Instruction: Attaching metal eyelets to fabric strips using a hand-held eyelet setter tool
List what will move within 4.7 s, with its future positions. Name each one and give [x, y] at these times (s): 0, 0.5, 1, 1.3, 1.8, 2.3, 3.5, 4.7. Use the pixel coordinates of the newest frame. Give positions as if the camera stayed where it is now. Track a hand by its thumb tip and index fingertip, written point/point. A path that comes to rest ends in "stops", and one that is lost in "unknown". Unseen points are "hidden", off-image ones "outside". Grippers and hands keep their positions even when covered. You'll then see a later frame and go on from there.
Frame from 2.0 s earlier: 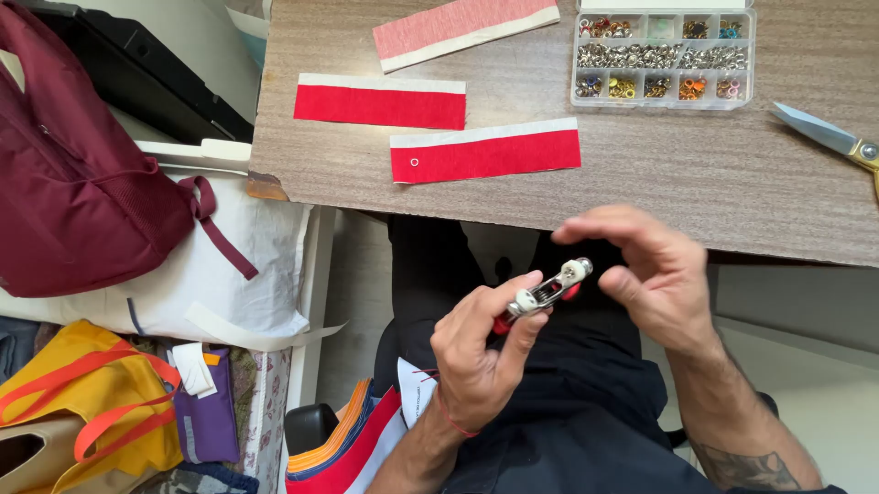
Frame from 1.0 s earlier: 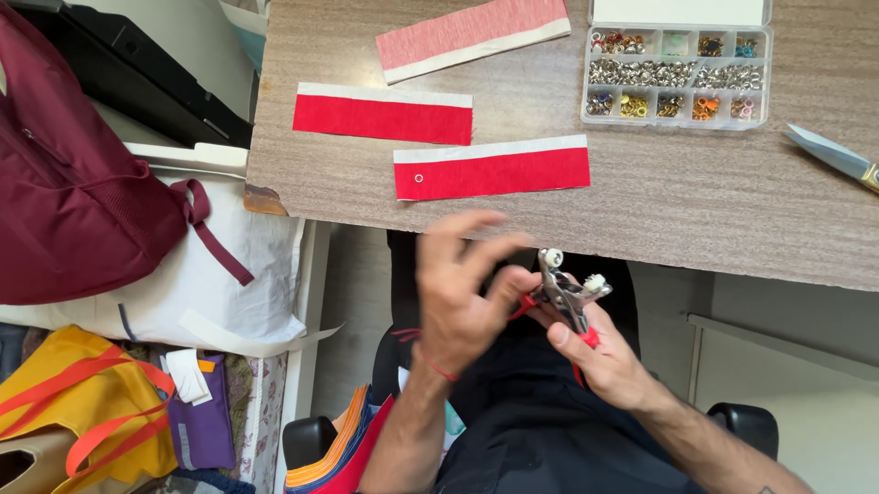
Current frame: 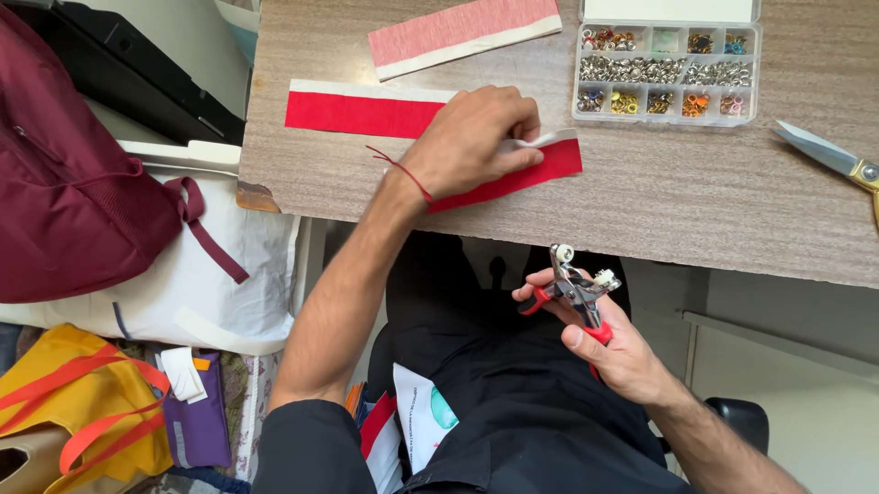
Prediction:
red-handled eyelet pliers: [575, 296] [566, 298] [590, 285] [621, 277] [616, 297] [616, 302] [616, 290] [647, 265]
red fabric strip with eyelets: [494, 178] [487, 178] [504, 187] [524, 202] [544, 259] [556, 271] [560, 265] [558, 236]
left hand: [538, 158]/[522, 144] [537, 160]/[517, 148] [554, 155]/[548, 162] [571, 169]/[557, 183] [568, 240]/[562, 247] [577, 255]/[553, 268] [586, 247]/[564, 262] [487, 285]/[518, 209]
right hand: [567, 332]/[535, 281] [557, 334]/[528, 284] [560, 325]/[548, 266] [584, 315]/[578, 246] [570, 321]/[581, 253] [556, 315]/[575, 257] [556, 289]/[576, 249] [592, 257]/[619, 271]

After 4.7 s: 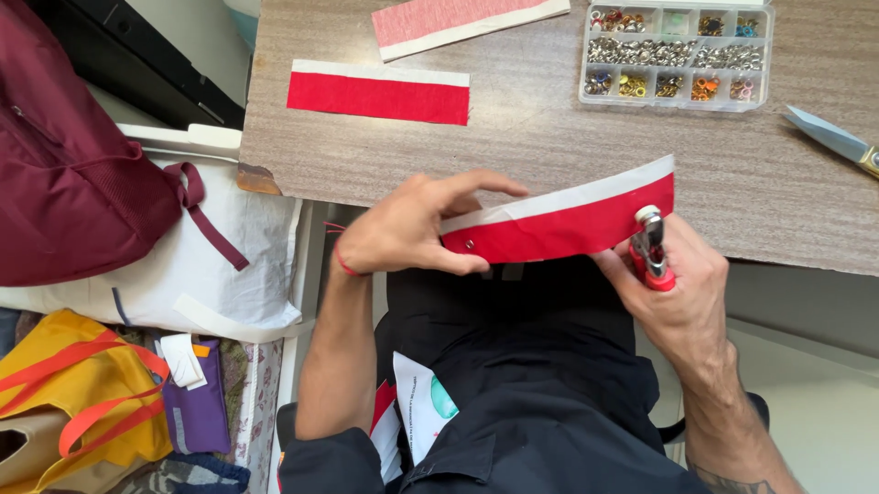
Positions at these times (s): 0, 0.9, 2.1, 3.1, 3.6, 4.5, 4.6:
red-handled eyelet pliers: [652, 254] [652, 248] [628, 255] [639, 246] [635, 244] [647, 241] [644, 241]
red fabric strip with eyelets: [563, 224] [557, 222] [564, 212] [560, 215] [571, 196] stops
left hand: [491, 272]/[524, 195] [492, 269]/[523, 198] [583, 221]/[614, 164] [599, 295]/[564, 292] [656, 281]/[609, 228] [622, 251]/[615, 195] [625, 238]/[618, 196]
right hand: [597, 246]/[624, 260] [593, 239]/[627, 256] [583, 248]/[617, 248] [586, 252]/[629, 238] [586, 254]/[656, 218] [599, 250]/[669, 222] [603, 245]/[667, 224]

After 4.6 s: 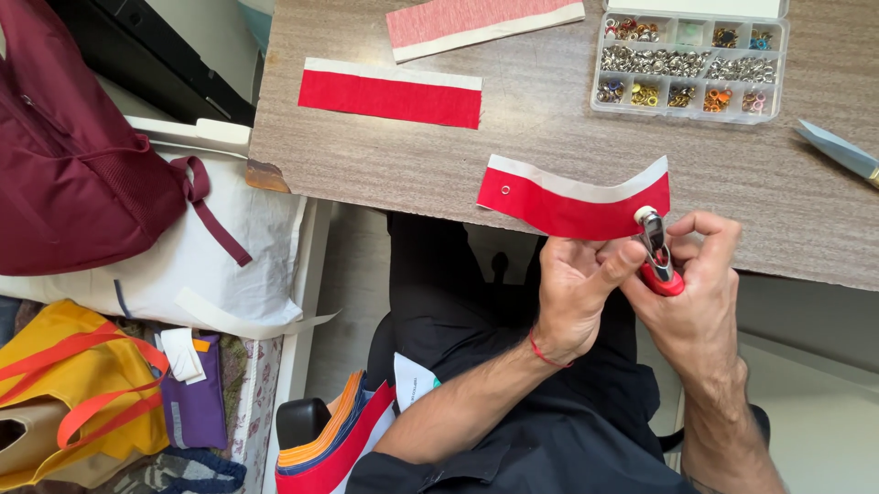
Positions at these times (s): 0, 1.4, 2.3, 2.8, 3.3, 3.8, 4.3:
red-handled eyelet pliers: [657, 254] [653, 258] [648, 257] [700, 293] [725, 289] [712, 286] [660, 244]
red fabric strip with eyelets: [577, 206] [574, 220] [576, 226] [616, 274] [636, 287] [626, 298] [594, 274]
left hand: [639, 250]/[632, 208] [633, 239]/[627, 226] [678, 279]/[625, 281] [719, 324]/[698, 272] [706, 383]/[733, 283] [740, 309]/[729, 297] [607, 234]/[675, 209]
right hand: [614, 256]/[679, 237] [607, 259]/[680, 246] [607, 265]/[674, 231] [627, 256]/[666, 250] [627, 257]/[658, 257] [625, 262]/[649, 267] [567, 235]/[586, 244]

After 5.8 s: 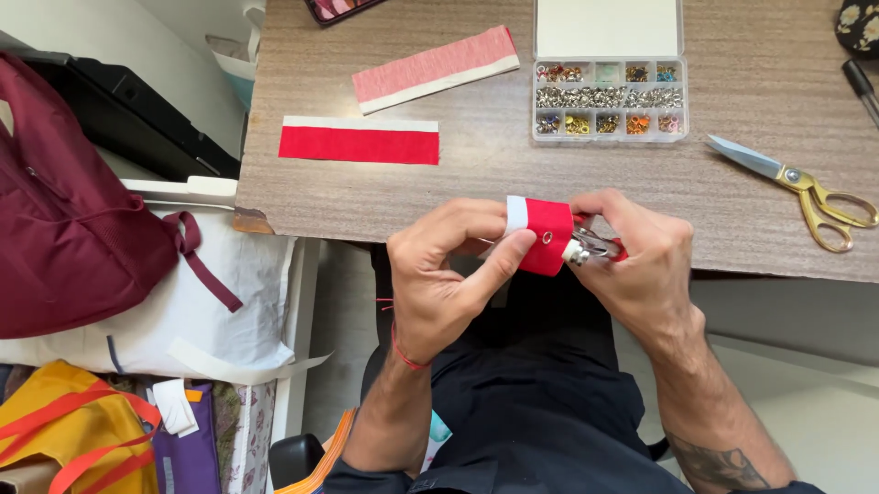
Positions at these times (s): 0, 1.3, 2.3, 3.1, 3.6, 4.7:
red-handled eyelet pliers: [596, 244] [601, 298] [570, 280] [566, 303] [567, 306] [589, 346]
red fabric strip with eyelets: [540, 231] [485, 169] [543, 190] [541, 232] [543, 239] [589, 275]
left hand: [536, 238]/[521, 237] [471, 192]/[448, 157] [532, 219]/[531, 208] [536, 253]/[511, 271] [540, 258]/[513, 241] [585, 344]/[572, 338]
right hand: [566, 228]/[569, 219] [614, 300]/[596, 269] [562, 306]/[552, 261] [546, 308]/[568, 301] [539, 315]/[570, 313] [590, 336]/[598, 271]

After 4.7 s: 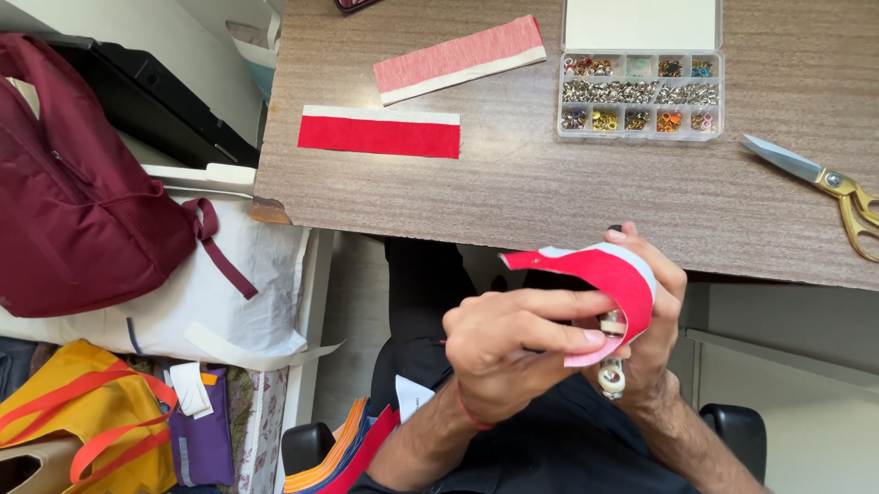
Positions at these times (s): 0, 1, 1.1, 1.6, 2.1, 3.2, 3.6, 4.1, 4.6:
red-handled eyelet pliers: [613, 351] [622, 365] [619, 365] [599, 320] [597, 305] [600, 213] [588, 233] [578, 209] [582, 200]
red fabric strip with eyelets: [618, 279] [608, 285] [598, 282] [589, 258] [591, 256] [548, 202] [535, 236] [526, 222] [530, 216]
left hand: [611, 350]/[599, 343] [626, 355]/[584, 359] [624, 347]/[574, 342] [610, 297]/[581, 281] [567, 276]/[574, 255] [575, 225]/[509, 196] [655, 273]/[630, 159] [639, 198]/[636, 157] [639, 178]/[625, 152]
right hand: [615, 341]/[625, 274] [602, 298]/[582, 266] [599, 322]/[590, 268] [546, 297]/[558, 267] [547, 280]/[557, 249] [567, 214]/[627, 204] [605, 215]/[624, 222] [614, 203]/[615, 203] [598, 190]/[617, 197]

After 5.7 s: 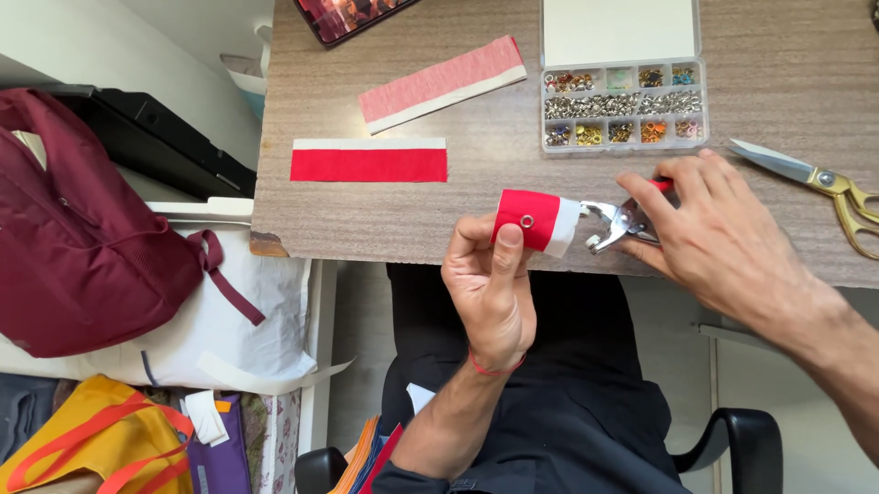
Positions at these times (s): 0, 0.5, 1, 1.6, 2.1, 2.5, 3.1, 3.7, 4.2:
red-handled eyelet pliers: [629, 220] [634, 206] [638, 196] stops
red fabric strip with eyelets: [537, 221] [541, 285] [494, 279] [470, 208] [460, 205] stops
left hand: [509, 234]/[498, 240] [531, 275]/[488, 241] [408, 268]/[399, 258] [389, 239]/[371, 210] [469, 260]/[443, 207] [489, 266]/[466, 215] [471, 244]/[426, 204] [469, 242]/[428, 207] [464, 233]/[423, 199]
right hand: [623, 247]/[629, 176] [608, 231]/[635, 171] [568, 302]/[563, 278] [554, 199]/[555, 147] [507, 240]/[505, 192] [486, 257]/[482, 205] [476, 258]/[478, 201] [475, 254]/[480, 199] [538, 232]/[535, 183]

